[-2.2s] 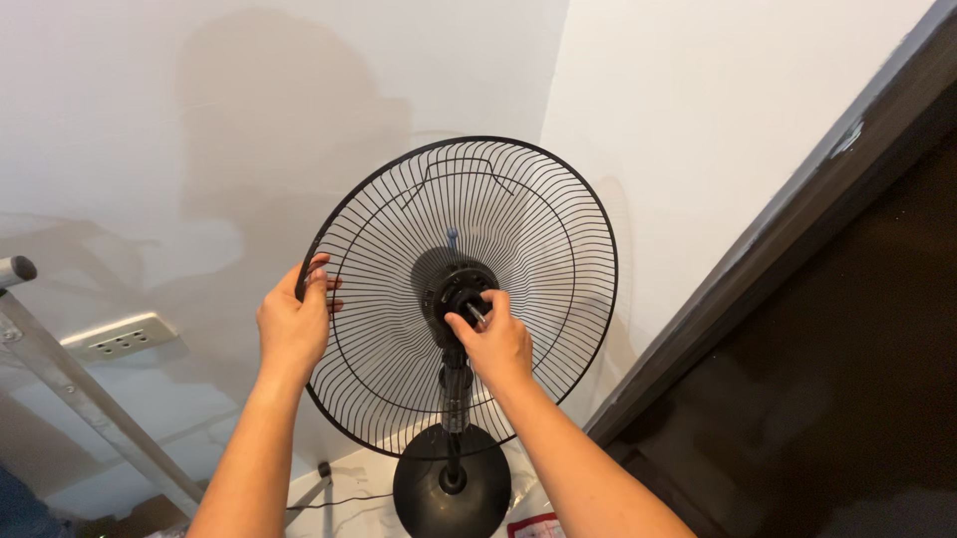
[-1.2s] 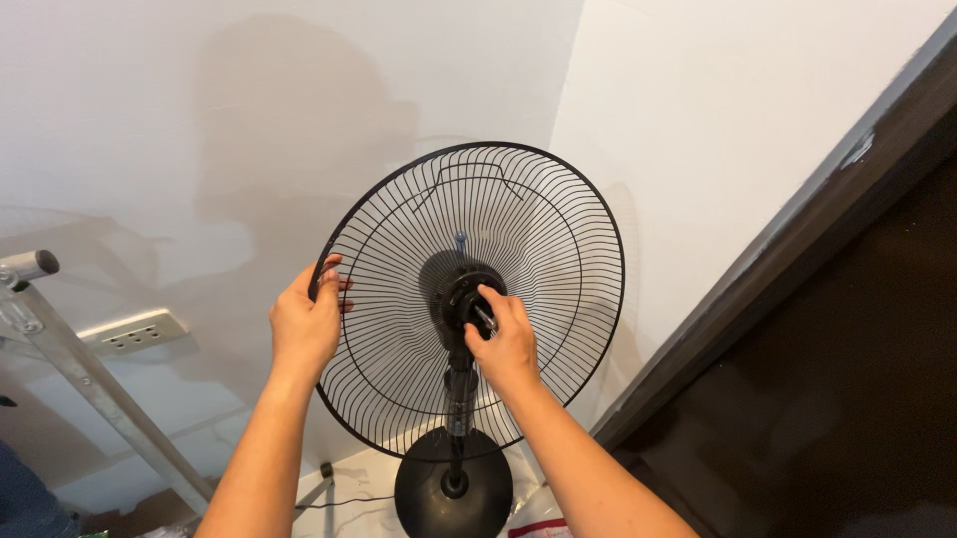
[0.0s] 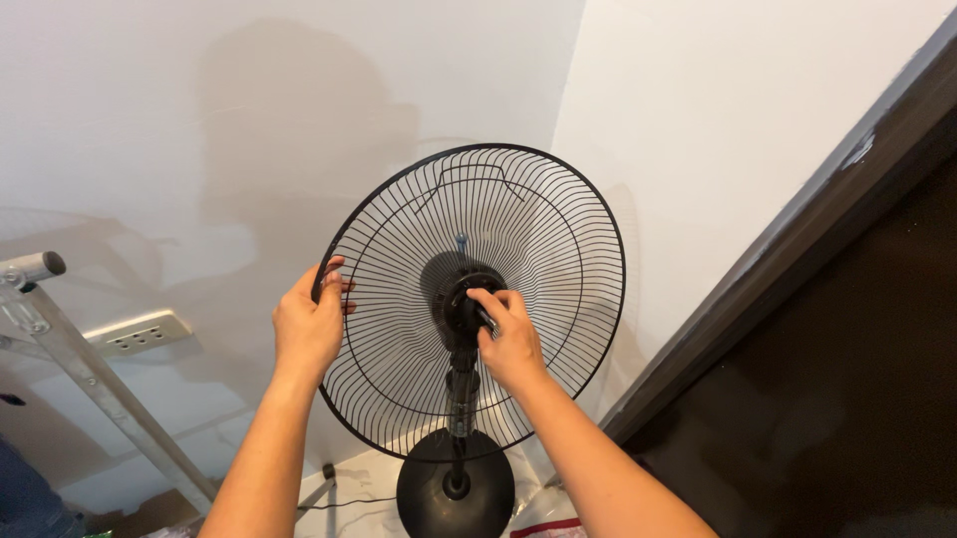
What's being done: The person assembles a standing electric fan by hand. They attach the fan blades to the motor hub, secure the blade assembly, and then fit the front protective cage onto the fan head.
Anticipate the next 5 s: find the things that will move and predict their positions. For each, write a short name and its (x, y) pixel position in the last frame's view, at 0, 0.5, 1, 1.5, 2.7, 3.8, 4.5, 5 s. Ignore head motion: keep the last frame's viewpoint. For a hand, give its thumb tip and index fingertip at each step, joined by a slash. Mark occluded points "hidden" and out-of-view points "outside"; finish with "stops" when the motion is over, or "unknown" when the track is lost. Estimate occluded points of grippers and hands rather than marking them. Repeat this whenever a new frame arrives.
right hand: (480, 329)/(471, 289) (479, 334)/(468, 295) (465, 329)/(482, 287) (486, 333)/(469, 295) (467, 336)/(496, 305) (482, 342)/(504, 305) (499, 357)/(500, 313) (487, 352)/(482, 339)

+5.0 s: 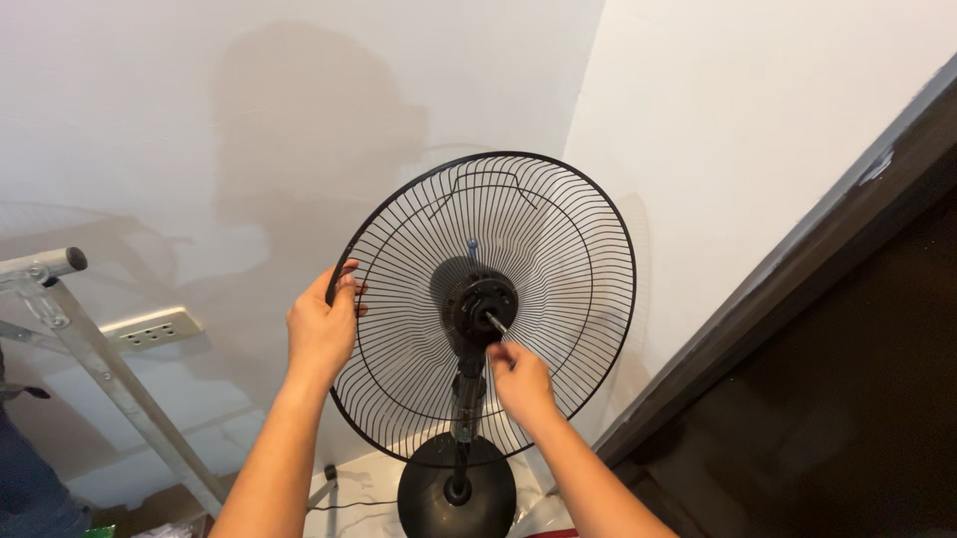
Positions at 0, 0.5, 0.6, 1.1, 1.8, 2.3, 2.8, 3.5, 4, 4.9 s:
left hand: (348, 277)/(355, 266) (350, 278)/(357, 267) (350, 276)/(357, 264) (350, 281)/(355, 269) (347, 282)/(355, 271) (346, 281)/(355, 269) (341, 281)/(348, 261) (340, 282)/(347, 263) (342, 277)/(349, 257) (346, 297)/(346, 277)
right hand: (496, 356)/(490, 343) (499, 368)/(503, 321) (497, 373)/(490, 360) (491, 352)/(506, 312) (483, 341)/(493, 301) (489, 343)/(495, 296) (482, 350)/(506, 335) (474, 343)/(498, 324) (478, 337)/(492, 293) (469, 338)/(489, 293)

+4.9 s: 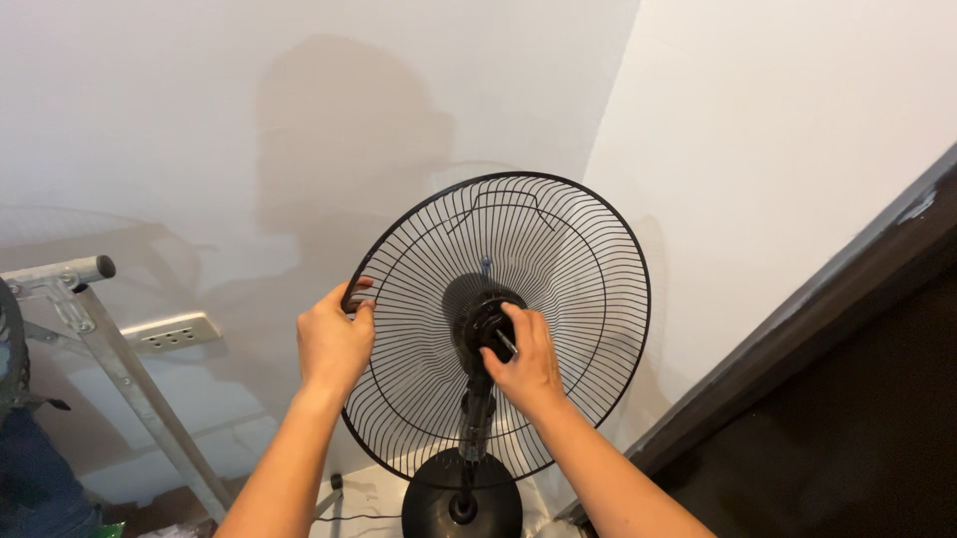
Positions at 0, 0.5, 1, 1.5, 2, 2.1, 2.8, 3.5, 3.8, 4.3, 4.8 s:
right hand: (486, 352)/(507, 307) (498, 367)/(523, 348) (481, 331)/(512, 334) (501, 358)/(503, 316) (478, 359)/(516, 354) (494, 360)/(511, 313) (482, 358)/(522, 343) (478, 344)/(519, 345) (484, 343)/(515, 324) (475, 347)/(516, 311) (490, 318)/(516, 340)

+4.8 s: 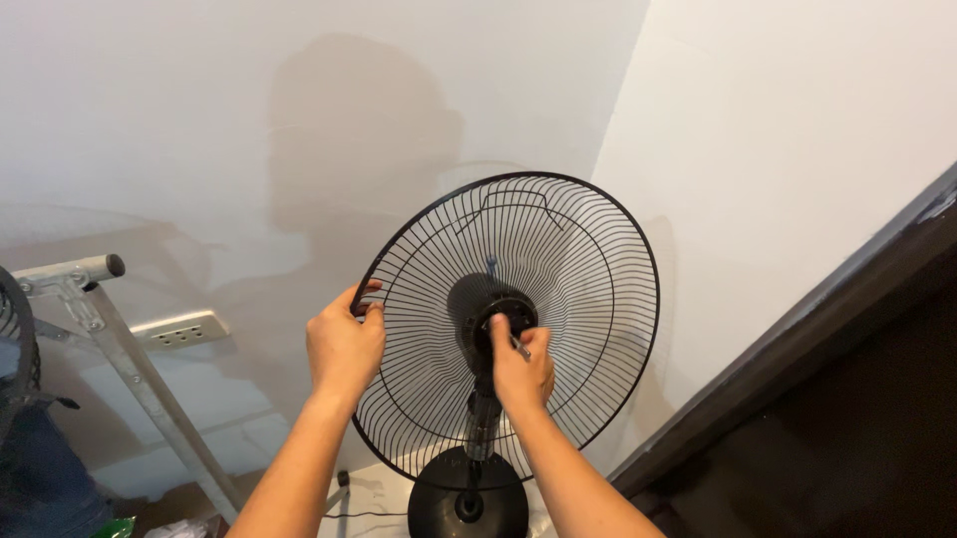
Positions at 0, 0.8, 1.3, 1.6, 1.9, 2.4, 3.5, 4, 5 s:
black plastic ring nut: (510, 332) (511, 335) (511, 334) (511, 335) (514, 335) (539, 320) stops
translucent blue three-blade fan propeller: hidden hidden hidden hidden hidden outside outside (249, 125) (633, 388)
left hand: (376, 305)/(376, 285) (378, 307)/(378, 286) (380, 309)/(378, 288) (381, 309)/(380, 287) (384, 309)/(380, 290) (388, 346)/(348, 309) (346, 454)/(290, 420) (471, 357)/(468, 338) (631, 394)/(651, 387)
right hand: (497, 319)/(523, 341) (493, 326)/(521, 332) (505, 319)/(522, 342) (511, 314)/(521, 342) (506, 344)/(534, 351) (321, 341)/(344, 364) outside (372, 229)/(351, 114) (640, 434)/(664, 388)

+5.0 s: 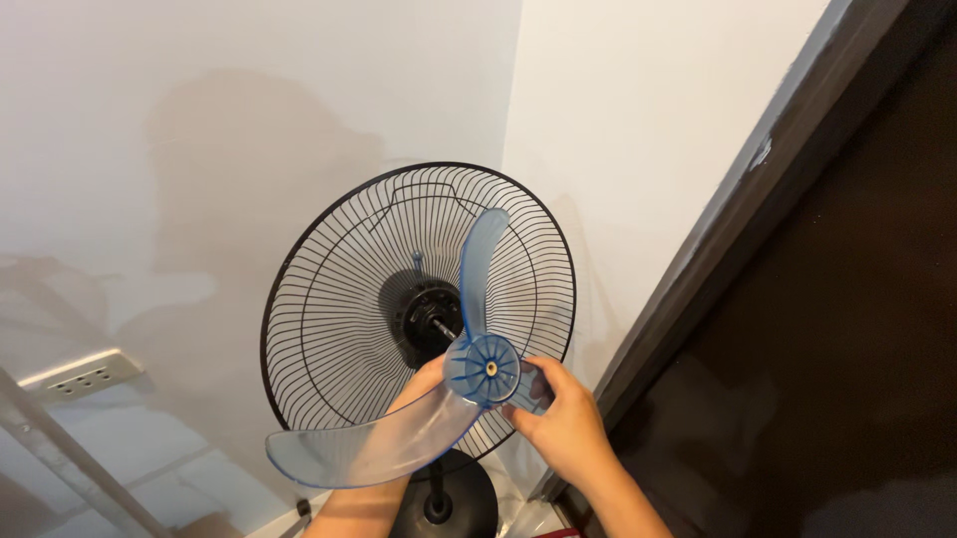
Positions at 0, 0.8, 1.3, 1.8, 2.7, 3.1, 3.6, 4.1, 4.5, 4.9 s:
translucent blue three-blade fan propeller: (483, 369) (476, 407) (503, 369) (475, 344) (455, 340) (454, 339) (454, 337) (441, 322) stops
left hand: (474, 375)/(493, 366) (463, 388)/(473, 401) (441, 333)/(457, 348) (447, 334)/(464, 337) (448, 339)/(455, 339) (446, 342)/(460, 342) (410, 339)/(420, 329) (449, 332)/(430, 307) (445, 322)/(429, 291) (459, 314)/(449, 284)
right hand: (506, 412)/(528, 365) (472, 438)/(487, 366) (482, 397)/(518, 335) (467, 378)/(486, 312) (452, 378)/(460, 307) (451, 380)/(457, 308) (448, 373)/(459, 303) (443, 361)/(452, 294) (437, 359)/(449, 293) (374, 309)/(372, 269)

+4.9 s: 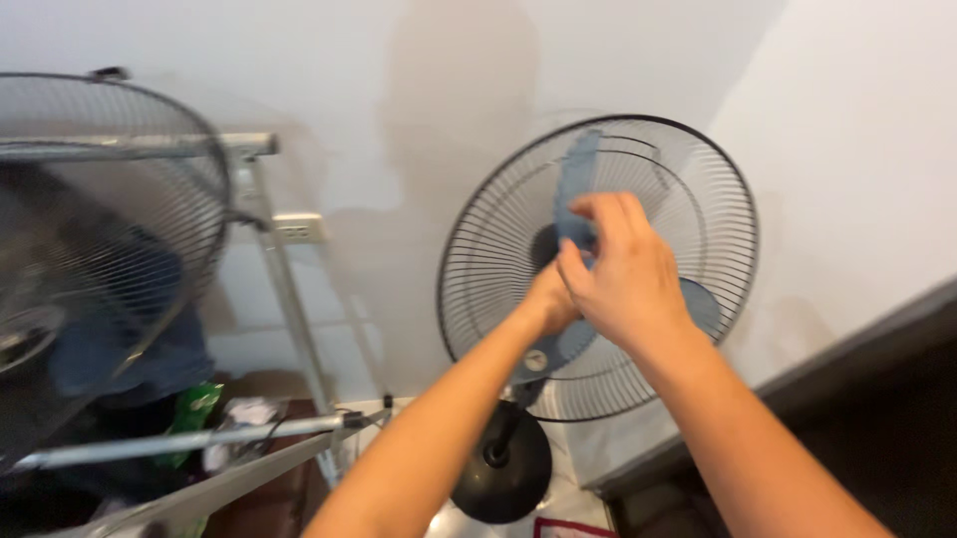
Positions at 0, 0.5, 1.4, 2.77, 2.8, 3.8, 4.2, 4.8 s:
translucent blue three-blade fan propeller: (586, 284) (602, 277) (607, 293) (611, 280) (612, 283) stops
black round blade cap: (22, 338) (22, 338) outside (649, 303) (647, 305) (618, 302) stops
left hand: (603, 289)/(602, 257) (599, 282)/(582, 255) (604, 293)/(592, 269) (606, 284)/(586, 260) (607, 285)/(587, 261) (602, 286)/(598, 271) stops
right hand: (568, 247)/(580, 210) (45, 322)/(6, 278) outside (614, 315)/(659, 300) (611, 315)/(656, 300) (589, 314)/(638, 279) (585, 312)/(637, 286) (587, 306)/(631, 283)

